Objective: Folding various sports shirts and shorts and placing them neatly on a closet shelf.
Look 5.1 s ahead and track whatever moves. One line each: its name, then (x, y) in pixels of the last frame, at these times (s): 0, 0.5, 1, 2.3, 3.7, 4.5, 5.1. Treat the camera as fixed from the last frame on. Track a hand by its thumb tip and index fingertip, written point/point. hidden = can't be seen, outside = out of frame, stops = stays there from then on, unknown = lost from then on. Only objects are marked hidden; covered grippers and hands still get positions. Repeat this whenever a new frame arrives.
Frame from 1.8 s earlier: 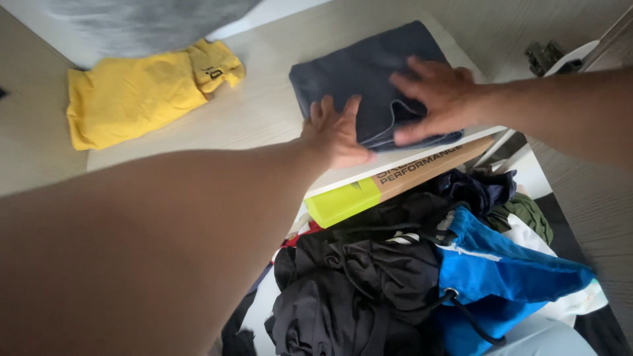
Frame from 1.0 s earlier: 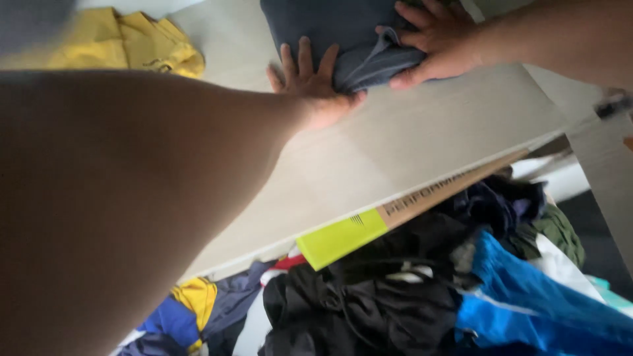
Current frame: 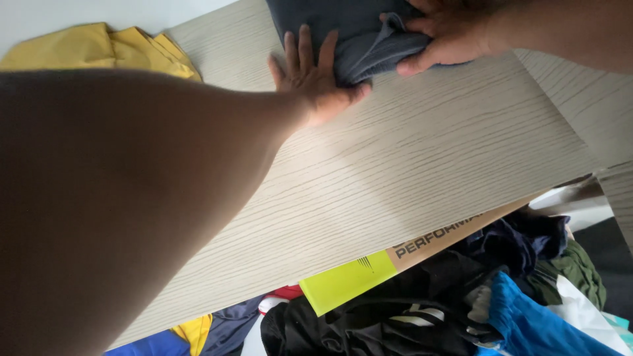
folded dark gray garment: (361, 22) (346, 6) outside outside (414, 179) stops
left hand: (370, 91)/(330, 30) (357, 141)/(323, 51) (347, 137)/(315, 44) (344, 144)/(312, 51) (353, 243)/(324, 211) outside outside
right hand: (403, 77)/(405, 31) (404, 70)/(396, 14) (392, 76)/(383, 12) (386, 90)/(385, 24) (449, 223)/(441, 198) outside outside

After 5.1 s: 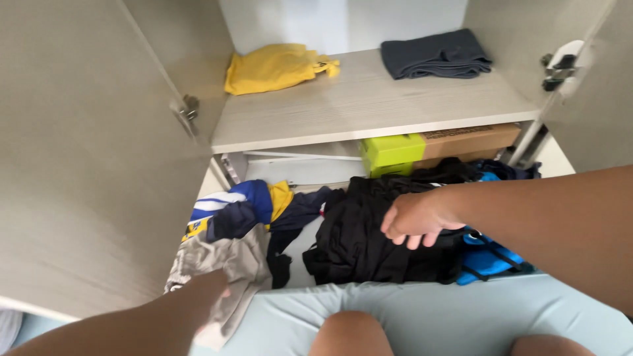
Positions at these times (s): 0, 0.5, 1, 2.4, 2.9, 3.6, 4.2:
beige drawstring shorts: (223, 272) (309, 194) (392, 99) (345, 128) (348, 142) (377, 138) (402, 135)
left hand: (276, 243)/(261, 241) (333, 98)/(336, 107) (364, 114)/(367, 79) outside/(202, 11) (189, 21)/(191, 39) (216, 58)/(210, 71) (278, 22)/(272, 17)
right hand: (388, 236)/(384, 232) (324, 159)/(343, 125) outside outside/(457, 21) (528, 27)/(480, 6) (520, 16)/outside (550, 11)/(555, 11)

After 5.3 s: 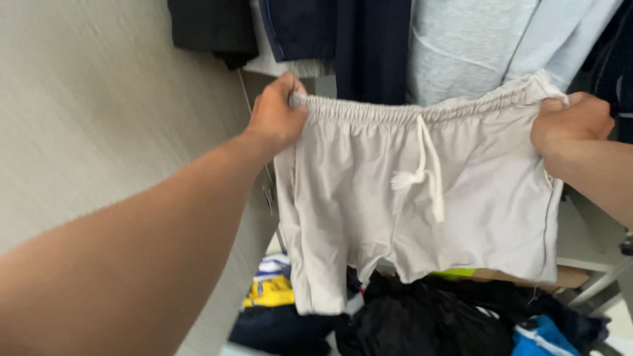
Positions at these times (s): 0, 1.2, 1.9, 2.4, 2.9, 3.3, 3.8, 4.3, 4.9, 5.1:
beige drawstring shorts: (415, 193) (383, 199) (329, 284) outside outside outside outside outside outside outside
left hand: (304, 107)/(299, 96) (262, 120)/(256, 107) (205, 204)/(175, 193) (120, 247)/(110, 239) (69, 283)/(60, 264) (88, 271)/(70, 225) (148, 300)/(136, 258) (150, 241)/(132, 203) (85, 342)/(87, 290) outside/(118, 331)
right hand: (551, 106)/(557, 115) (514, 129)/(512, 130) (446, 168)/(455, 176) (528, 225)/(496, 223) (597, 269)/(568, 273) (580, 287)/(521, 290) outside outside (506, 251)/(502, 233) (553, 267)/(496, 283)

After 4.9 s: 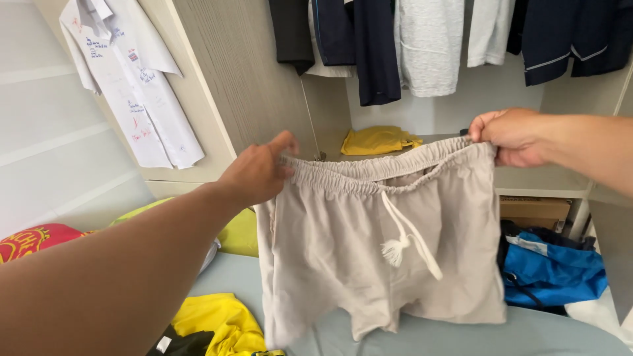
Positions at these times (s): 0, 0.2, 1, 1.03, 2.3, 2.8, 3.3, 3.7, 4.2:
beige drawstring shorts: (384, 242) (389, 242) (390, 220) (393, 220) (387, 247) (420, 249) (412, 245) (404, 249) (431, 233)
left hand: (287, 168)/(286, 150) (282, 185)/(295, 170) (266, 173)/(255, 175) (268, 169)/(257, 172) (367, 143)/(372, 130) (376, 155)/(363, 149) (363, 183)/(351, 164) (355, 170)/(360, 144) (342, 173)/(362, 173)
right hand: (471, 147)/(467, 138) (489, 140)/(466, 156) (460, 125)/(458, 119) (461, 123)/(458, 116) (371, 144)/(362, 139) (408, 153)/(391, 137) (407, 151)/(390, 137) (428, 153)/(404, 138) (440, 137)/(430, 128)

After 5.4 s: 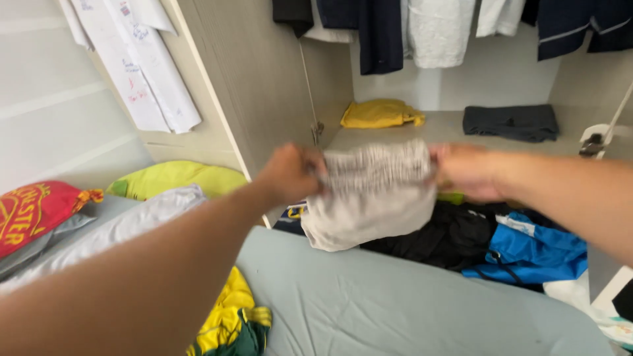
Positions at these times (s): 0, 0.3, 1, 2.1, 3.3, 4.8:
beige drawstring shorts: (371, 196) (385, 288) (379, 319) (366, 301) (402, 278) (428, 270)
left hand: (324, 193)/(320, 179) (339, 326)/(340, 311) (340, 295)/(318, 290) outside/(379, 286) (386, 219)/(406, 230) (451, 210)/(438, 197)
right hand: (422, 184)/(399, 164) (453, 321)/(432, 310) (405, 283)/(415, 286) (422, 309)/(423, 312) (437, 183)/(416, 190) (448, 188)/(434, 188)

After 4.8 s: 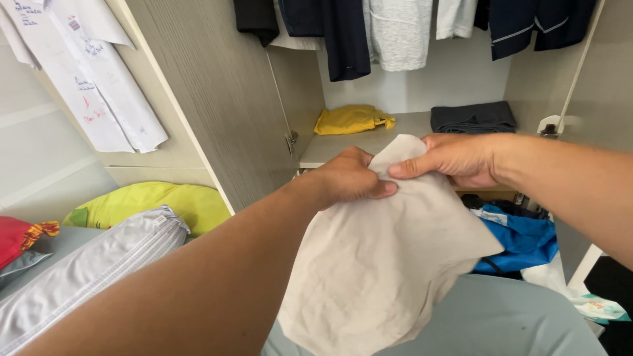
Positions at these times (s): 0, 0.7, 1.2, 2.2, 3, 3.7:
beige drawstring shorts: (386, 252) (426, 207) (395, 252) (417, 230) (414, 171) (454, 131)
left hand: (395, 190)/(386, 182) (341, 188)/(333, 175) (398, 146)/(406, 173) (391, 155)/(389, 178) (378, 141)/(379, 143) (402, 154)/(402, 160)
right hand: (390, 170)/(382, 174) (415, 113)/(402, 122) (432, 130)/(429, 132) (476, 181)/(454, 182) (461, 137)/(453, 138) (459, 169)/(469, 170)

